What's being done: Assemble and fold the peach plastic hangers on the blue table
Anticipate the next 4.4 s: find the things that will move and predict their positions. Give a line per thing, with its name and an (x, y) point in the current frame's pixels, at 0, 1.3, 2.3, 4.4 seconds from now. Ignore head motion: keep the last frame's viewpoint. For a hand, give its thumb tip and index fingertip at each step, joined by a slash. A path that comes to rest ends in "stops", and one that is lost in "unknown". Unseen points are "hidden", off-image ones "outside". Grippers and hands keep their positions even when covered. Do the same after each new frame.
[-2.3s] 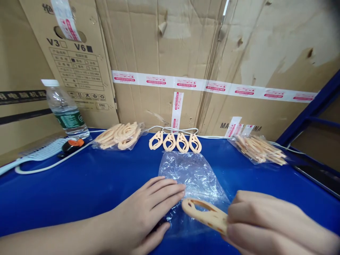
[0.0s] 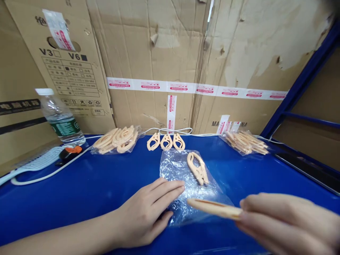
folded peach hanger: (215, 208) (173, 168) stops
folded peach hanger: (179, 142) (181, 142) (223, 224) (196, 167)
folded peach hanger: (166, 142) (166, 142) (166, 142) (213, 220)
right hand: (255, 231)/(243, 224) (187, 141)/(176, 139) outside/(231, 249) (250, 252)/(229, 250)

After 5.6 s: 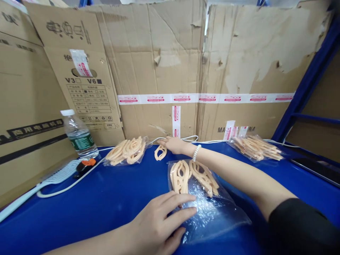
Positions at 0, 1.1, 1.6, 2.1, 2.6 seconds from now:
folded peach hanger: (180, 177) (180, 177) (180, 177) (180, 177) (176, 224)
folded peach hanger: (160, 151) hidden (199, 174) (200, 176) (204, 219)
clear plastic bag: (203, 201) (203, 201) (203, 201) (203, 199) (203, 236)
left hand: (179, 224)/(197, 212) (178, 216)/(194, 195) (176, 219)/(195, 203) (178, 217)/(184, 223) (161, 247)/(167, 237)

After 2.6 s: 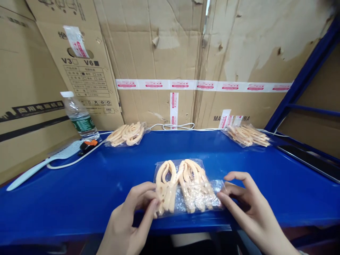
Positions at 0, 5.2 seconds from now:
clear plastic bag: (185, 188) (132, 131)
left hand: (153, 200)/(158, 193) (239, 129)/(233, 128)

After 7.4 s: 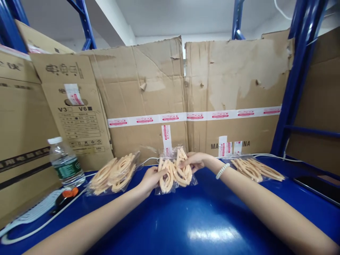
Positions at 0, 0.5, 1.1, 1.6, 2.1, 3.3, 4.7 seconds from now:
clear plastic hanger bag: (175, 172) (169, 188) (166, 190) (166, 189) (165, 189) (160, 187) (165, 183)
bunch of peach hanger parts: (166, 176) (152, 201) (152, 202) (152, 202) (152, 202) (169, 161) (216, 202)
bunch of peach hanger parts: (182, 169) (172, 188) (170, 191) (170, 191) (170, 191) (170, 191) (178, 187)
left hand: (168, 167)/(168, 170) (157, 197)/(154, 170) (142, 184)/(140, 182) (142, 186)/(140, 181) (140, 185)/(138, 183) (138, 185)/(136, 183) (142, 185)/(137, 183)
right hand: (176, 166)/(179, 169) (181, 168)/(182, 169) (175, 178)/(159, 183) (180, 178)/(168, 182) (166, 180)/(158, 185) (175, 157)/(168, 156) (181, 171)/(173, 176)

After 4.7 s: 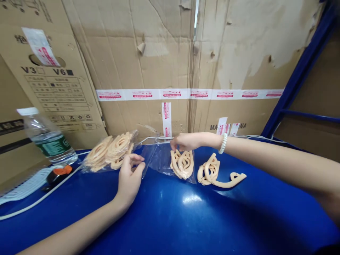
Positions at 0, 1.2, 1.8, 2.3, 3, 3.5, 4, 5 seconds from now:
clear plastic hanger bag: (167, 160) (170, 155) (171, 162) (173, 162) (166, 165) (165, 168) (165, 170) (113, 139)
bunch of peach hanger parts: (182, 163) (178, 148) (201, 120) (211, 158) (210, 167) stops
left hand: (145, 162)/(138, 160) (145, 161)/(139, 159) (146, 162)/(139, 159) (144, 162)/(138, 160) (136, 150)/(130, 149) (148, 165)/(145, 155) (152, 169)/(147, 161) (113, 124)/(112, 122)
right hand: (182, 149)/(174, 154) (182, 141)/(176, 141) (201, 119)/(202, 114) (214, 146)/(206, 148) (204, 150)/(190, 151) (186, 139)/(180, 141) unknown

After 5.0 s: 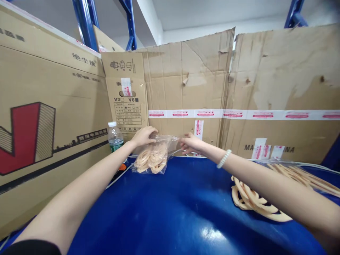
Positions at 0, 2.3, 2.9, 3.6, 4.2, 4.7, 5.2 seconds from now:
bunch of peach hanger parts: (258, 203) (195, 162) (197, 162) (199, 158) stops
bunch of peach hanger parts: (249, 194) (192, 157) (194, 157) (188, 167) (206, 207) (203, 227) (196, 193)
peach hanger arm piece: hidden hidden hidden (214, 178) (234, 181) (257, 225) (239, 183)
left hand: (159, 135)/(157, 133) (195, 168)/(195, 170) (192, 156)/(190, 156) (196, 169)/(194, 171) (214, 183)/(212, 191) (215, 200)/(213, 215) (199, 171)/(206, 173)
right hand: (177, 139)/(178, 138) (197, 162)/(197, 159) (201, 162)/(201, 162) (224, 177)/(223, 183) (223, 184)/(227, 183) (231, 211)/(220, 217) (245, 187)/(237, 170)

